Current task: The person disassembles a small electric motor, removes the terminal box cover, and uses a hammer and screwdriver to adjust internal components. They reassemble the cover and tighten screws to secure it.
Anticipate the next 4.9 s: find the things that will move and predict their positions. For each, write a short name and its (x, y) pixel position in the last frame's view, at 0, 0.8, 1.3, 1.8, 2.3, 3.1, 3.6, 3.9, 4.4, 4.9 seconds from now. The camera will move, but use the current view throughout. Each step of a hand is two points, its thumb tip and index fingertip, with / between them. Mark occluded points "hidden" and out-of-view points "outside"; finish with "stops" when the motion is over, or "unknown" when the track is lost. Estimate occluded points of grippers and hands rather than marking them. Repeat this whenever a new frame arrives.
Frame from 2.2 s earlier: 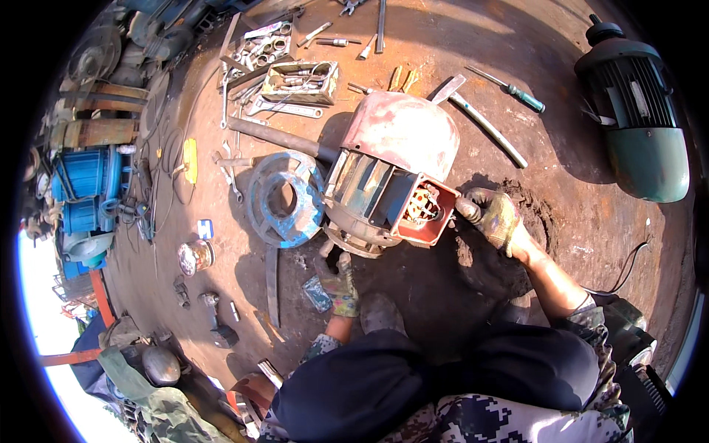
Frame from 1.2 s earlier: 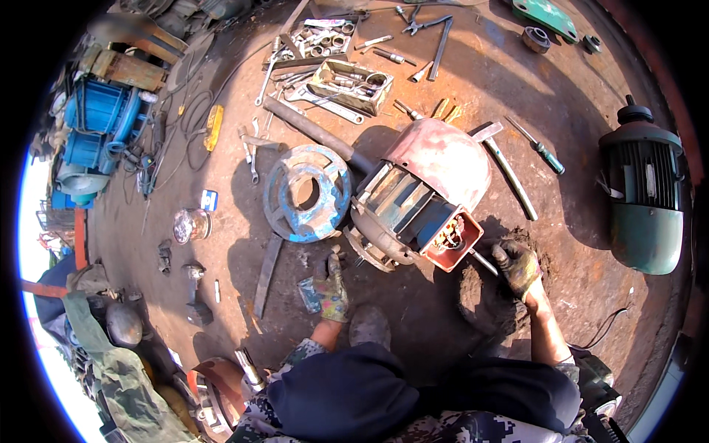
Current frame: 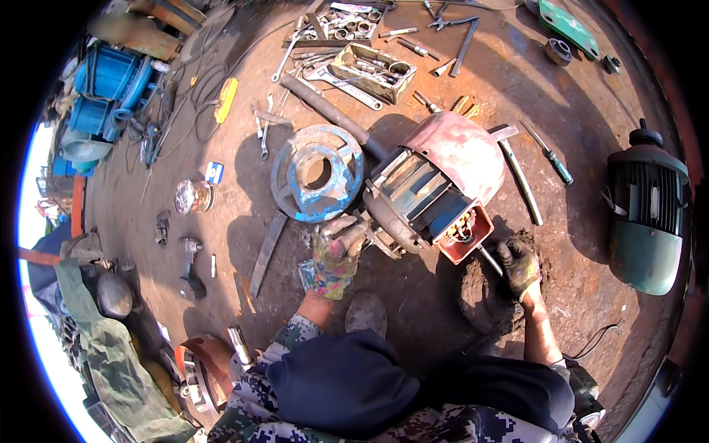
left hand: (361, 235)/(364, 228) (363, 228)/(364, 225) (360, 246)/(355, 242) (365, 240)/(355, 232) (366, 237)/(369, 228) (364, 239)/(361, 237) (343, 249)/(342, 252) (342, 260)/(338, 249) (329, 249)/(323, 243) (335, 210)/(328, 198)
right hand: (498, 246)/(499, 244) (505, 249)/(508, 252) (508, 274)/(510, 238) (526, 248)/(520, 224) (553, 177)/(549, 154) (422, 111)/(425, 106) (445, 101)/(442, 95) (539, 123)/(533, 117) (534, 150)/(527, 141) (482, 131)/(478, 106)

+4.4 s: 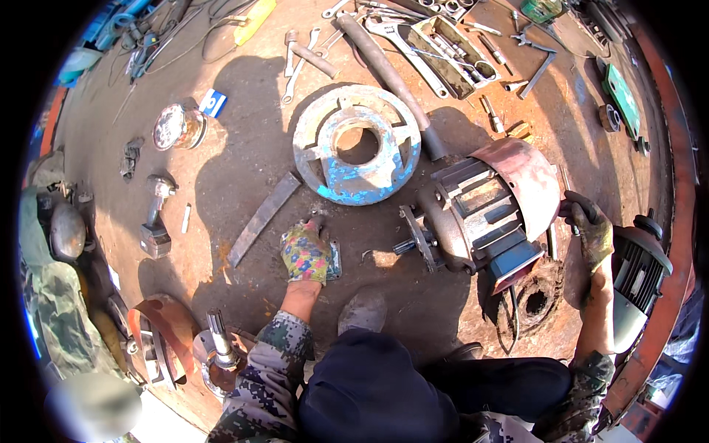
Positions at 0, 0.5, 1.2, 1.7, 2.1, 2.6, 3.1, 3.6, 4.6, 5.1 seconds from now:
small electric motor with open red terminal box: (472, 216) (472, 216) (458, 219) (493, 228) stops
faded red motor fan cover: (523, 183) (521, 184) (485, 184) (487, 196) (500, 203) (497, 190) (496, 189) (492, 196) (485, 198) (483, 197)
left hand: (326, 232)/(320, 222) (367, 201)/(361, 183) (460, 140)/(446, 135) (479, 144)/(466, 135) (494, 154)/(483, 144) (475, 134)/(462, 132) (485, 137)/(468, 134) (479, 140)/(466, 134) (480, 151)/(482, 144) (481, 175)/(485, 167)
right hand: (573, 207)/(567, 195) (550, 180)/(550, 151) (518, 212)/(503, 194) (534, 216)/(519, 191) (538, 217)/(527, 196) (530, 215)/(520, 197) (518, 210)/(516, 195) (513, 218)/(513, 205) (525, 214)/(518, 196) (531, 214)/(524, 195)

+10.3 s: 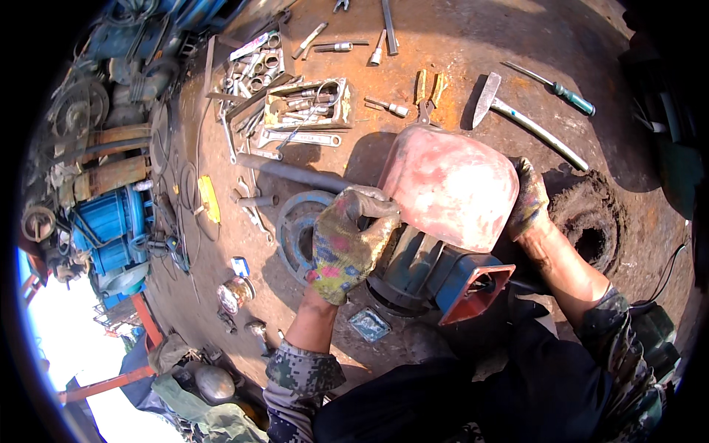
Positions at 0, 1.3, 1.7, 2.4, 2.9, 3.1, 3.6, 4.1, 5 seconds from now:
faded red motor fan cover: (451, 187) (451, 187) (463, 170) (467, 158) (475, 157) (477, 156) (486, 155) (484, 155) (467, 170)
green-handled screwdriver: (559, 91) (559, 91) (561, 87) (409, 174) (317, 236) (284, 267) (246, 294) (245, 279) (229, 287)
left hand: (391, 217)/(387, 209) (393, 217)/(386, 191) (404, 204)/(402, 182) (411, 192)/(405, 161) (420, 190)/(408, 158) (420, 188)/(408, 156) (422, 189)/(414, 154) (419, 191)/(409, 154) (399, 184)/(403, 157)
right hand: (518, 156)/(481, 153) (505, 144)/(494, 136) (572, 100)/(573, 92) (505, 135)/(463, 94) (392, 176)/(342, 164) (336, 212)/(309, 204) (267, 237)/(240, 212) (260, 224)/(220, 196) (235, 240)/(196, 213)

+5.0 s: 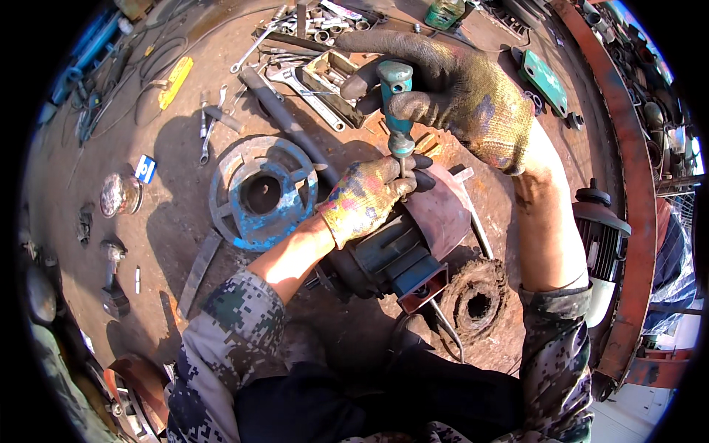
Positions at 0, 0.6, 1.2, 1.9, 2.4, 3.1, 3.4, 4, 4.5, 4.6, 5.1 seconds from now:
small electric motor with open red terminal box: (382, 257) (382, 257) (382, 257) (374, 243) (359, 244) (334, 228) (318, 226) (354, 221) (361, 219) (355, 221) (347, 207)
faded red motor fan cover: (439, 208) (439, 213) (431, 207) (422, 208) (417, 207) (405, 180) (395, 169) (397, 167) (400, 156) (393, 155) (386, 158)
green-handled screwdriver: (400, 133) (431, 148) (508, 185) (488, 234) hidden hidden hidden hidden hidden hidden hidden
round blue metal flange: (264, 194) (264, 194) (273, 189) (202, 203) (190, 206) stops
left hand: (414, 185)/(421, 172) (413, 186)/(419, 179) (294, 234)/(291, 190) (219, 247)/(206, 204) (300, 260)/(297, 225) (296, 210)/(289, 188) (253, 217)/(253, 199) (264, 216)/(271, 204) (211, 252)/(208, 237) (224, 270)/(219, 256) (238, 264)/(236, 256)
right hand: (383, 112)/(353, 61) (395, 132)/(366, 62) (488, 182)/(481, 164) (459, 206)/(454, 198) (458, 231)/(453, 201) (429, 186)/(433, 163) (403, 141)/(409, 129) (405, 140)/(416, 133) (413, 134)/(426, 128) (409, 133)/(421, 126) (399, 125)/(410, 119)

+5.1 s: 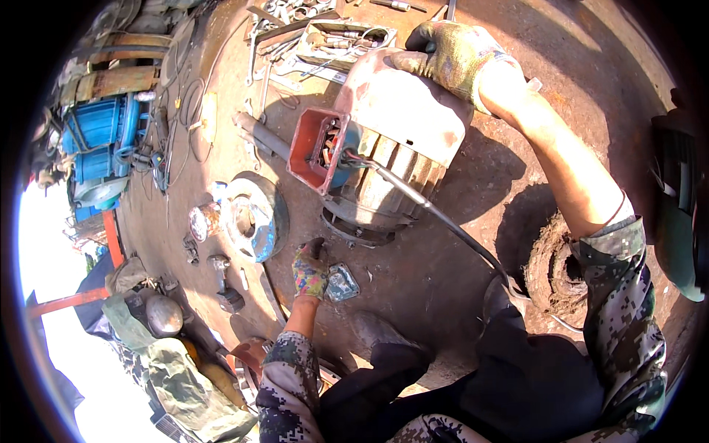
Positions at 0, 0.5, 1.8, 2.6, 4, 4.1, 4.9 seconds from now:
faded red motor fan cover: (404, 105) (388, 102) (382, 112) (394, 97) (385, 105) (383, 106) (376, 108)
green-handled screwdriver: hidden (534, 189) (519, 205) hidden hidden hidden (459, 179)
left hand: (320, 246)/(318, 239) (255, 174)/(256, 160) (334, 113)/(333, 109) (323, 113)/(325, 99) (362, 145)/(369, 128) (362, 147)/(368, 129) (338, 129)/(344, 110)
right hand: (393, 62)/(416, 48) (427, 160)/(436, 86) (439, 166)/(447, 105) (397, 70)/(414, 62) (391, 66)/(393, 60) (391, 69)/(393, 61) (435, 102)/(426, 136)

